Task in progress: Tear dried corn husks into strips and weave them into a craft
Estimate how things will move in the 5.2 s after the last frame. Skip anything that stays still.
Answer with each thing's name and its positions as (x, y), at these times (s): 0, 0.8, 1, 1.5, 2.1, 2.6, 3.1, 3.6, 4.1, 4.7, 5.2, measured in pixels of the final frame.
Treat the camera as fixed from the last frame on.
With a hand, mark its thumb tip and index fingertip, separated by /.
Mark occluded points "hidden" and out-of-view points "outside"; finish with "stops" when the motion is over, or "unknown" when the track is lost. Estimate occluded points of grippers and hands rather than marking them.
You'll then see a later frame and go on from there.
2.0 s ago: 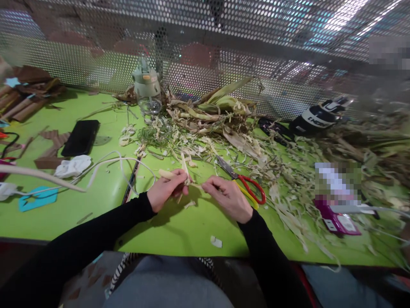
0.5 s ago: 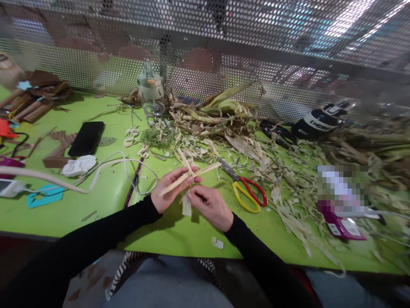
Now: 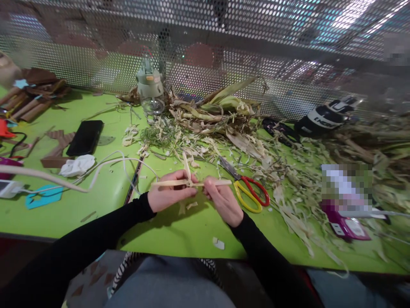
woven corn husk strip craft: (190, 183) (203, 201) (205, 205) (201, 191) (200, 197) (200, 197) (190, 179) (194, 185) (193, 186) (199, 191) (195, 189)
left hand: (197, 187)/(195, 182) (206, 205)/(208, 208) (207, 210)/(207, 212) (204, 193)/(199, 190) (196, 201)/(195, 197) (202, 200)/(206, 196) (193, 178)/(192, 177) (200, 187)/(195, 183) (196, 191)/(195, 189) (202, 190)/(200, 192) (199, 190)/(201, 199)
right hand: (205, 179)/(208, 196) (207, 180)/(200, 186) (207, 179)/(200, 185) (207, 179)/(200, 184) (220, 202)/(212, 192) (205, 188)/(206, 196) (193, 198)/(182, 197) (201, 184)/(200, 186) (194, 197)/(188, 195) (206, 185)/(201, 182) (201, 188)/(196, 184)

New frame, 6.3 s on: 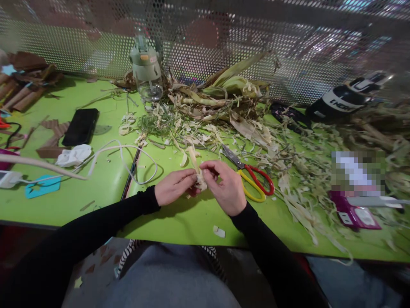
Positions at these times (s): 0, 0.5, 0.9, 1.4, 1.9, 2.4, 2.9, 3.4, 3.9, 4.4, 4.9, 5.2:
woven corn husk strip craft: (199, 178) (198, 171) (199, 168) (192, 173) (197, 180) (198, 179) (200, 177) (201, 180) (199, 179) (203, 172) (202, 177) (201, 175)
left hand: (203, 174)/(201, 184) (198, 169)/(199, 177) (199, 163)/(198, 169) (201, 175)/(200, 178) (200, 177)/(200, 177) (199, 181)/(201, 175) (204, 184)/(201, 173) (205, 185)/(201, 177) (204, 181)/(200, 176) (200, 175)/(198, 168) (202, 184)/(199, 167) (205, 185)/(202, 172)
right hand: (206, 169)/(202, 168) (196, 162)/(198, 162) (203, 159)/(205, 159) (196, 173)/(191, 171) (199, 177)/(201, 179) (205, 174)/(202, 177) (205, 175)/(203, 176) (208, 178)/(208, 181) (207, 178)/(203, 177) (208, 167)/(210, 165) (206, 161)/(207, 168) (205, 162)/(208, 166)

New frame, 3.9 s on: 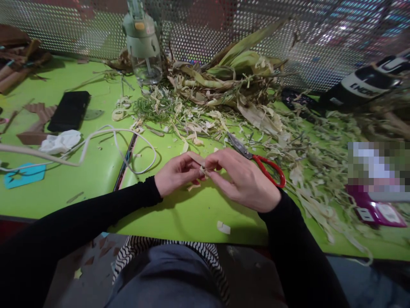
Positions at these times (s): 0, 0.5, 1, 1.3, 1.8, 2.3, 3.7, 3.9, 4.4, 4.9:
woven corn husk strip craft: (202, 169) (207, 160) (206, 166) (205, 164) (202, 169) (187, 147) (197, 176) (204, 177) (212, 180) (204, 160)
left hand: (208, 171)/(204, 166) (204, 163)/(201, 157) (205, 175)/(202, 155) (210, 176)/(206, 162) (212, 175)/(202, 178) (195, 151)/(192, 154) (213, 189)/(203, 200) (221, 181)/(211, 195) (217, 176)/(215, 187) (206, 167)/(200, 157)
right hand: (211, 167)/(207, 166) (213, 154)/(215, 152) (211, 147)/(211, 156) (210, 149)/(213, 154) (207, 152)/(211, 162) (203, 164)/(210, 175) (193, 171)/(191, 175) (201, 158)/(201, 149) (214, 142)/(198, 158) (206, 159)/(209, 164)

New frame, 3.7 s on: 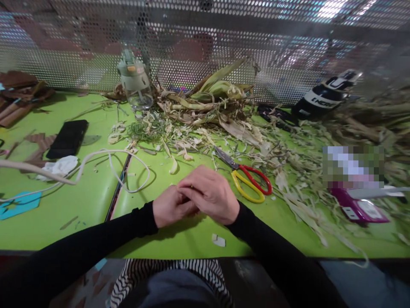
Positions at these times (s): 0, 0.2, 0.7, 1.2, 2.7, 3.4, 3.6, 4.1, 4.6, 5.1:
woven corn husk strip craft: (186, 188) (193, 189) (200, 191) (191, 173) (189, 173) (188, 174) (190, 175) (191, 191) (200, 194) (196, 188)
left hand: (202, 200)/(194, 212) (207, 192)/(201, 206) (203, 187)/(204, 197) (193, 180)/(188, 170) (195, 177)/(193, 174) (194, 179)/(191, 181) (195, 179)/(191, 183) (205, 197)/(198, 203) (201, 199)/(198, 207) (203, 190)/(199, 197)
right hand: (181, 184)/(180, 188) (186, 171)/(187, 164) (197, 156)/(187, 172) (192, 172)/(197, 176) (191, 170)/(194, 168) (190, 171)/(190, 173) (193, 168)/(193, 172) (187, 179)/(188, 177) (192, 172)/(196, 179) (197, 166)/(197, 175)

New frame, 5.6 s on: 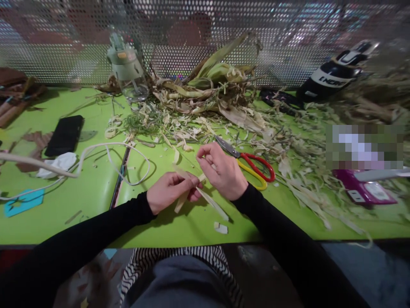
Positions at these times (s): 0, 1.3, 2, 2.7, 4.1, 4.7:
woven corn husk strip craft: (197, 185) (187, 163) (183, 159) (193, 154) (182, 160) (186, 164)
left hand: (203, 177)/(201, 188) (187, 160)/(191, 157) (183, 156)/(186, 154) (184, 175)/(194, 147) (183, 158)/(183, 153) (192, 169)/(186, 161)
right hand: (200, 156)/(199, 154) (189, 174)/(203, 186) (195, 158)/(198, 146) (195, 161)/(193, 158) (182, 187)/(177, 184) (192, 161)/(193, 163)

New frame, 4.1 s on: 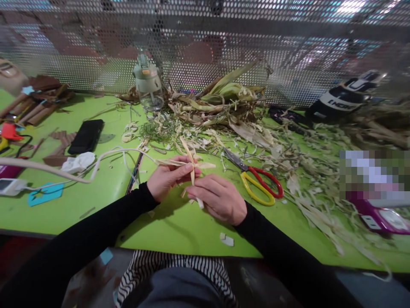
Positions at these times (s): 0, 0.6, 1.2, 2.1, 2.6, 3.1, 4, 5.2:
woven corn husk strip craft: (193, 169) (196, 173) (193, 168) (197, 171) (198, 171) (193, 170) (194, 175) (196, 185)
left hand: (194, 167)/(193, 162) (203, 178)/(196, 170) (197, 171)/(194, 164) (202, 174)/(200, 175) (200, 170)/(197, 171) (200, 172)/(195, 171) (211, 184)/(203, 186) (209, 183)/(203, 187)
right hand: (192, 195)/(186, 192) (202, 170)/(202, 172) (199, 182)/(192, 180) (201, 177)/(201, 177) (199, 173)/(202, 165) (201, 174)/(194, 171) (199, 173)/(196, 173) (203, 182)/(187, 172)

